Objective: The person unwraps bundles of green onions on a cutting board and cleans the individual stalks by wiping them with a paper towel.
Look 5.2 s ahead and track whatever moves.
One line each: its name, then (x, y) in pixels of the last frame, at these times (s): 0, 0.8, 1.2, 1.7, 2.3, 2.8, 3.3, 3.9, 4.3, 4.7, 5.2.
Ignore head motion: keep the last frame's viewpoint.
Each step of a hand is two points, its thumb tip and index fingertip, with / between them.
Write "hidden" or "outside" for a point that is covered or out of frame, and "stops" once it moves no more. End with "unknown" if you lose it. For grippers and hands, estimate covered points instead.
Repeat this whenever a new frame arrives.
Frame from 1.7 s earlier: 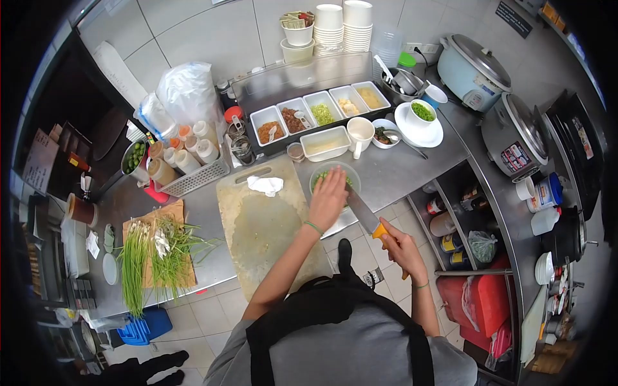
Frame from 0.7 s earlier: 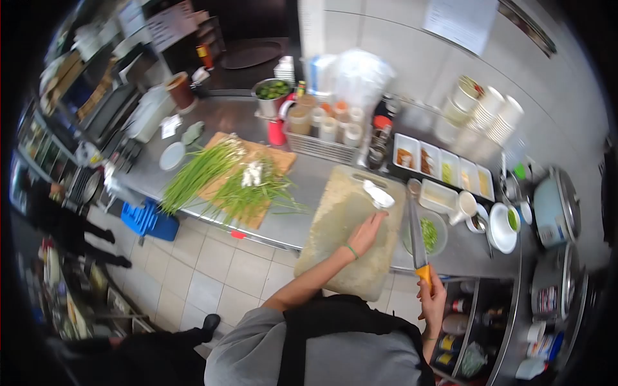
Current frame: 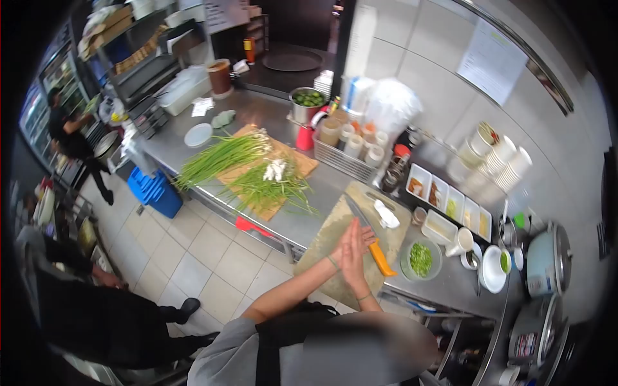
left hand: (351, 223)/(368, 227) (246, 174)/(238, 165) (263, 176)/(256, 165) (256, 182)/(248, 159) (272, 180)/(259, 159) (270, 172)/(270, 169) (270, 188)/(252, 156) (260, 159)/(259, 148) (272, 161)/(275, 152) (269, 162)/(272, 153) (270, 165)/(274, 158)
right hand: (349, 241)/(355, 221) (301, 176)/(310, 169) (288, 168)/(293, 167) (294, 156)/(302, 154) (278, 161)/(283, 159) (273, 160)/(277, 163) (274, 146)/(284, 142) (285, 148)/(284, 142) (285, 171)/(294, 168) (270, 163)/(283, 160) (271, 160)/(277, 156)

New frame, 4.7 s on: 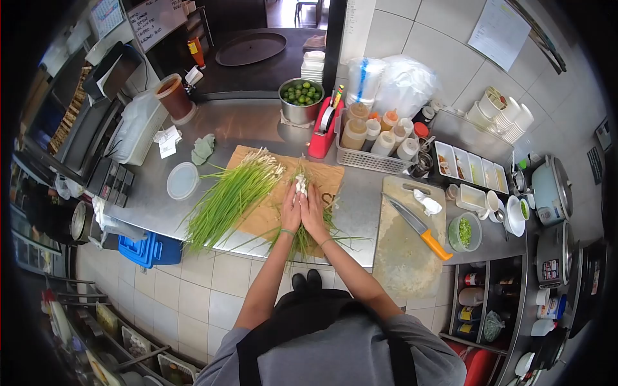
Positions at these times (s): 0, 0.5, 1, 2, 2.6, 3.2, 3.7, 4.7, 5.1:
bundle of green onion scraps with used tissue: (302, 205) (299, 201) (312, 176) (93, 260) (65, 251) (62, 207) (103, 224) stops
left hand: (299, 194)/(296, 180) (298, 194)/(297, 182) (311, 166)/(308, 150) (80, 258)/(77, 248) (59, 248)/(58, 243) (59, 207)/(59, 202) (94, 215)/(96, 213) (63, 218)/(66, 212) (94, 266)/(96, 265)
right hand: (303, 195)/(312, 184) (302, 191)/(302, 181) (315, 165)/(316, 148) (80, 256)/(76, 244) (58, 247)/(57, 240) (56, 206)/(56, 199) (94, 214)/(98, 210) (109, 258)/(112, 255) (131, 328)/(138, 339)

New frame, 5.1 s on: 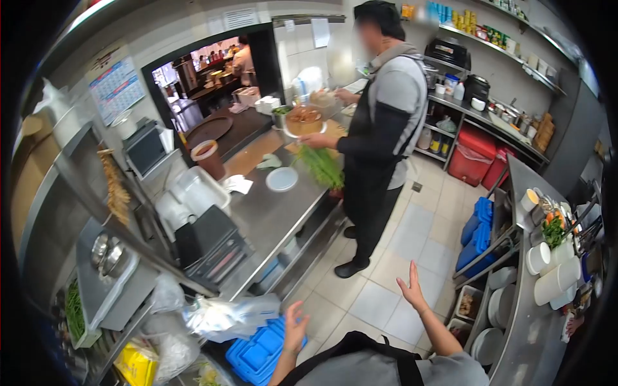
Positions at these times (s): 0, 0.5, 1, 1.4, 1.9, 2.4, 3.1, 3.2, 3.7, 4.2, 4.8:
left hand: (304, 314)/(304, 307) (382, 235)/(384, 222) (395, 266)/(393, 268) (446, 273)/(435, 272) (427, 295)/(414, 299) (370, 262)/(378, 252) (297, 273)/(305, 269) (303, 259)/(315, 252) (270, 215)/(277, 216) (290, 202)/(287, 199) (266, 184)/(268, 184)
right hand: (398, 281)/(412, 261) (400, 285)/(394, 293) (526, 232)/(520, 246) unknown

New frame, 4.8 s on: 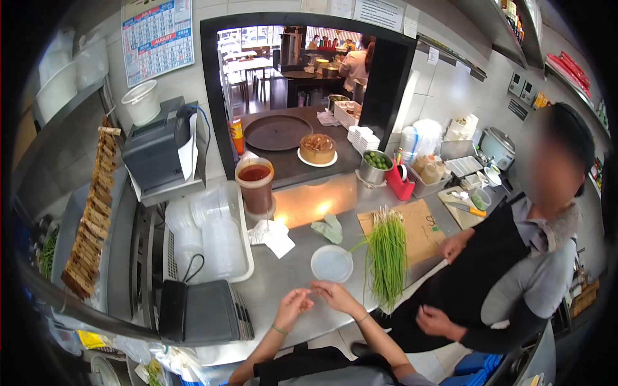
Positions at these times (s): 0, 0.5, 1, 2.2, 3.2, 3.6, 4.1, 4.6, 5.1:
small white order slip: (434, 56) (434, 56) (434, 56) (434, 56) (434, 56) (434, 56) (434, 56) (433, 106) (420, 195)
left hand: (305, 293)/(309, 293) (307, 287)/(306, 285) (307, 275)/(306, 275) (306, 288)/(307, 283) (465, 289)/(462, 283) (483, 230)/(484, 227) (425, 227)/(430, 229) unknown
right hand: (319, 291)/(312, 285) (289, 183)/(278, 171) (263, 175)/(254, 172) (319, 299)/(318, 278) (543, 260)/(541, 243) (481, 254)/(492, 244) (455, 94)/(445, 90) unknown

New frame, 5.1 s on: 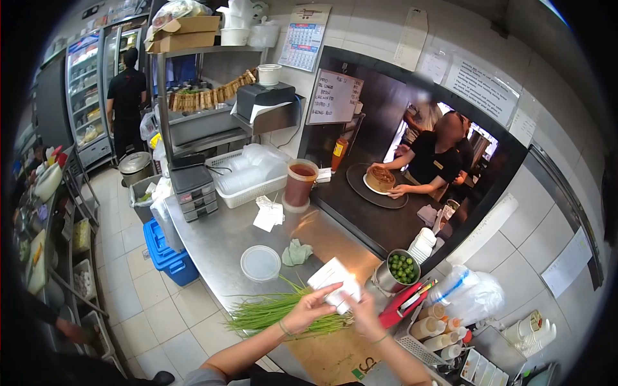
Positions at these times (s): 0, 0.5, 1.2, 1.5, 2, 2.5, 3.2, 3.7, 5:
round translucent plastic lid: (261, 262) (261, 262) (259, 263) (231, 243) outside outside hidden hidden hidden
small white order slip: (334, 283) (281, 190) (270, 214) stops
bunch of whole green onions: (275, 313) (275, 313) (275, 313) (275, 313) (275, 313) (275, 313) (275, 313) (275, 313) (338, 349)
flat brown paper bag: (333, 349) (333, 349) (333, 349) (333, 349) (333, 349) (333, 349) (333, 349) (336, 343) (366, 366)
left hand: (333, 306)/(339, 290) (283, 194)/(276, 182) (247, 246)/(246, 245) (221, 224)/(222, 218) (397, 359)/(408, 355) outside outside (313, 376)/(328, 368) (344, 353)/(353, 344)
right hand: (346, 292)/(347, 284) (322, 356)/(329, 357) (314, 371)/(312, 368) (323, 382)/(322, 378) outside outside outside (369, 375)/(373, 374) (373, 381)/(380, 374)

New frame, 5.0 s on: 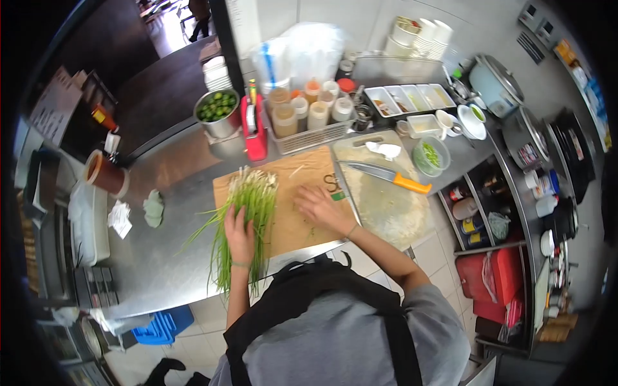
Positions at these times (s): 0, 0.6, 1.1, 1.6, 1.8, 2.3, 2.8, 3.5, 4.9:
orange-handled kitchen knife: (389, 176) (389, 176) (389, 176) (401, 173) stops
white paper towel: (383, 150) (329, 169) (287, 210) (289, 208) (300, 210) (286, 200) (317, 195) (348, 194) (336, 197)
left hand: (250, 221)/(242, 208) (277, 204)/(274, 193) (281, 198)/(279, 200) (283, 196)/(283, 206) (292, 197)/(292, 207) (280, 198)/(288, 190) (309, 200)/(312, 186) (228, 202)/(221, 200) (255, 226)/(247, 206)
right hand: (306, 206)/(302, 195) (334, 156)/(333, 165) (337, 192)/(335, 180) (410, 187)/(414, 180) (412, 184)/(416, 180) (293, 209)/(293, 186) (316, 196)/(313, 186) (357, 190)/(348, 185) (344, 193)/(335, 189)

